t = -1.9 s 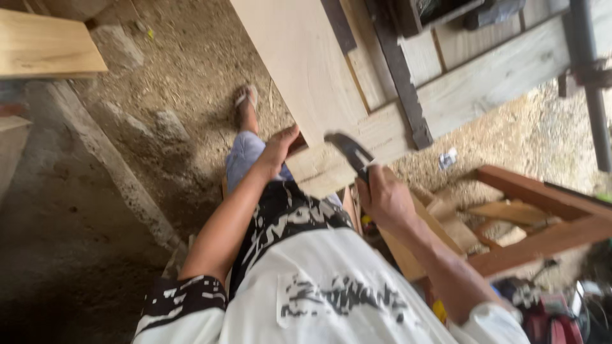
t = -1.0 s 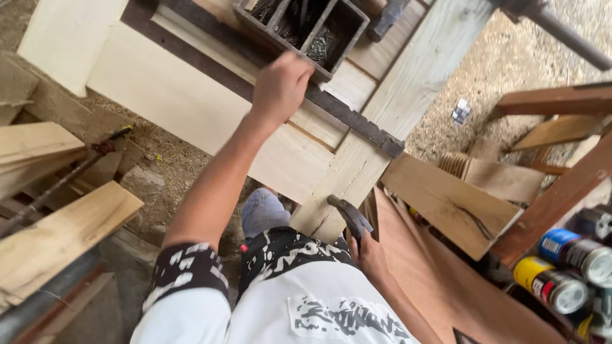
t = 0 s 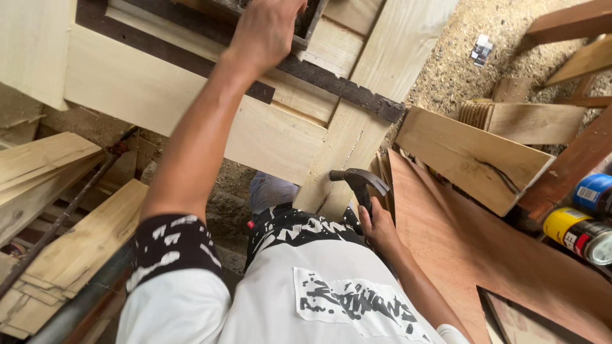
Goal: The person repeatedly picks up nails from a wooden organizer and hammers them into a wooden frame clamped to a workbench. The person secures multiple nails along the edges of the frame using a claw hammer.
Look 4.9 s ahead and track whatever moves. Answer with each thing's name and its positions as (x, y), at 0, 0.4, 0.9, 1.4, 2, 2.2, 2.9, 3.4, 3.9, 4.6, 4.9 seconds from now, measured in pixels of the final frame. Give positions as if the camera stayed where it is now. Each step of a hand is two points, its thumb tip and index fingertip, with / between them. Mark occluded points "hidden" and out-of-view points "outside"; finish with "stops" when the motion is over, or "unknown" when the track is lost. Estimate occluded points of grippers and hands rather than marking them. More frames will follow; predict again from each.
claw hammer with black handle: (363, 196) (371, 183) (376, 181) (370, 161) (343, 169) (333, 168) (331, 168) (333, 166) (330, 172) (355, 170) (338, 164)
left hand: (288, 10)/(296, 9) (290, 158)/(293, 154) (310, 162)/(309, 159) (311, 161)/(308, 159) (310, 164)/(307, 163) (310, 163)/(307, 162) (307, 162)/(305, 165) (311, 163)/(305, 171) (303, 188)/(288, 184) (302, 180)/(301, 181) (304, 176)/(306, 177)
right hand: (360, 206)/(365, 208) (370, 196)/(375, 200) (375, 191)/(384, 198) (372, 177)/(382, 179) (348, 184)/(356, 177) (343, 182)/(350, 174) (342, 181)/(353, 175) (345, 183)/(356, 174) (341, 181)/(351, 173) (345, 187)/(343, 176) (345, 181)/(349, 167)

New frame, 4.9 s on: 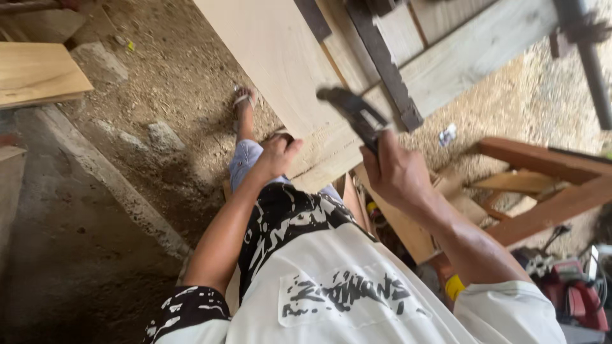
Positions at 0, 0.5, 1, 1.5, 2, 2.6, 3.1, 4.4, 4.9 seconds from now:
claw hammer with black handle: (370, 134) (378, 155) (356, 176) (353, 175) (354, 177) (353, 172) (254, 61) outside outside
small metal nail: hidden hidden hidden hidden hidden (307, 62) outside outside outside
left hand: (300, 141)/(296, 146) (302, 145)/(292, 156) outside outside outside (310, 70)/(319, 70) outside outside outside
right hand: (368, 152)/(377, 143) (376, 170)/(386, 163) (343, 182)/(354, 176) (340, 177)/(354, 174) (343, 178)/(356, 175) (338, 174)/(346, 178) (236, 57)/(229, 65) outside outside

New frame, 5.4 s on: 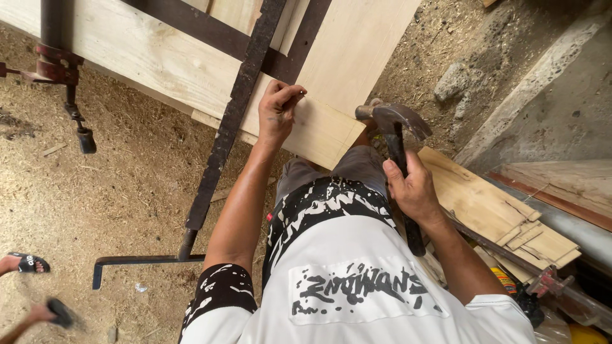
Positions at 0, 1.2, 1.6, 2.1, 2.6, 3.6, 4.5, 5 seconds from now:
claw hammer with black handle: (397, 151) (341, 112) (366, 92) (348, 103) (340, 111) (341, 107) (343, 129) (414, 151)
left hand: (301, 93)/(304, 89) (304, 93)/(307, 89) (305, 93)/(306, 89) (304, 89)/(297, 89) (302, 91)/(295, 92) (280, 107)/(271, 108) (277, 112)/(267, 110) (276, 104)/(272, 103)
right hand: (386, 163)/(390, 168) (342, 126)/(348, 124) (356, 112)/(359, 107) (345, 114)/(348, 119) (343, 122)/(346, 127) (343, 130)/(345, 136) (343, 138)/(346, 145) (401, 160)/(406, 150)

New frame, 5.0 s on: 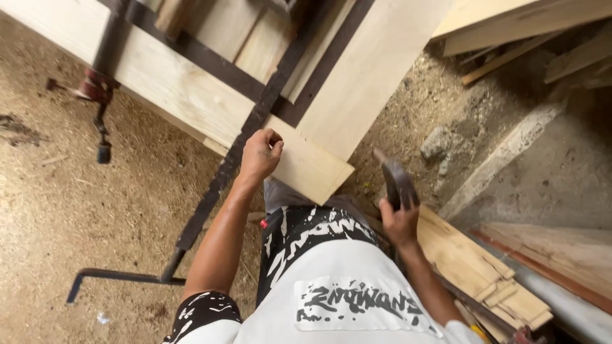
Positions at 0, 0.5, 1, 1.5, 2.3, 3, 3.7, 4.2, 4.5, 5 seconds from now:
claw hammer with black handle: (396, 194) (367, 221) (355, 229) (363, 215) (388, 236) (398, 226) (368, 176) (371, 178) (359, 181) (359, 175)
small metal nail: hidden hidden hidden hidden (322, 155) (341, 156) (341, 149) (340, 158) (338, 155) (339, 152)
left hand: (281, 140)/(278, 138) outside outside outside (314, 155)/(318, 151) (335, 154)/(336, 152) (335, 152)/(340, 150) (332, 156)/(337, 154) (333, 154)/(338, 152) (330, 154)/(330, 153)
right hand: (384, 200)/(389, 192) (356, 224)/(363, 222) (342, 231)/(346, 233) (352, 219)/(354, 224) (378, 237)/(383, 230) (388, 229)/(393, 211) (363, 182)/(369, 181) (366, 189)/(368, 192) (354, 190)/(359, 189) (356, 185)/(361, 180)

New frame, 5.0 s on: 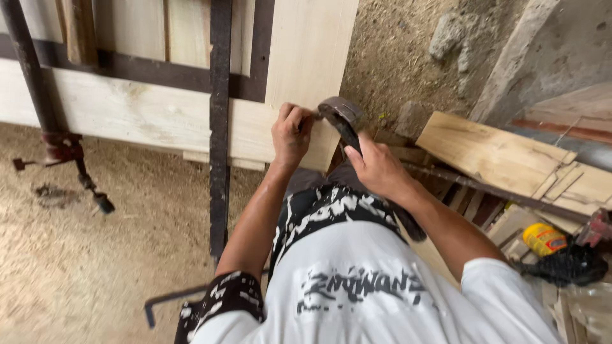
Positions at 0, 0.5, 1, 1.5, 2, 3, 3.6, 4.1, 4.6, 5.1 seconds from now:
claw hammer with black handle: (349, 135) (350, 133) (357, 141) (369, 137) (366, 137) (386, 187) (385, 163) (391, 160) (388, 159) (379, 141)
left hand: (312, 122)/(311, 120) (293, 141)/(287, 144) (293, 135)/(285, 137) (292, 137)/(283, 139) (285, 130)/(279, 131) outside outside outside (302, 120)/(301, 117) (300, 121)/(302, 120)
right hand: (349, 148)/(354, 138) (350, 147)/(359, 145) (350, 145)/(361, 143) (363, 160)/(366, 155) (360, 150)/(367, 148) (370, 197)/(375, 205) (369, 170)/(373, 175) (378, 169)/(381, 175) (378, 170)/(384, 176) (374, 156)/(377, 157)

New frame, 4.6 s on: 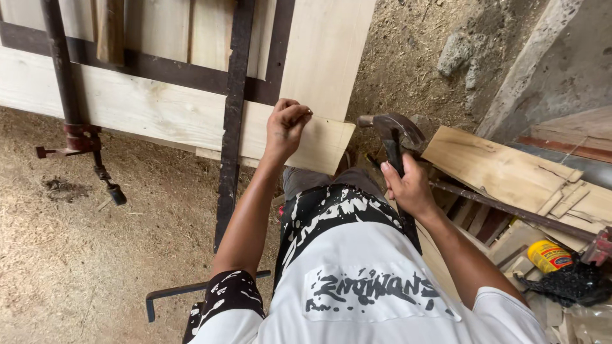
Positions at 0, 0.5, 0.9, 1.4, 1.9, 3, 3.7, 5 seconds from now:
claw hammer with black handle: (394, 155) (386, 134) (342, 130) (339, 125) (348, 114) (410, 105) (424, 126) (304, 115)
left hand: (310, 115)/(310, 112) (309, 116)/(311, 114) (307, 114)/(310, 111) (303, 115)/(305, 111) (304, 114)/(306, 113) (318, 120)/(299, 117) (316, 116)/(305, 121) (301, 150)/(293, 146)
right hand: (383, 166)/(389, 172) (381, 148)/(383, 150) (342, 142)/(348, 141) (341, 134)/(347, 134) (346, 133)/(350, 138) (397, 116)/(402, 122) (413, 130)/(415, 143) (307, 124)/(327, 116)

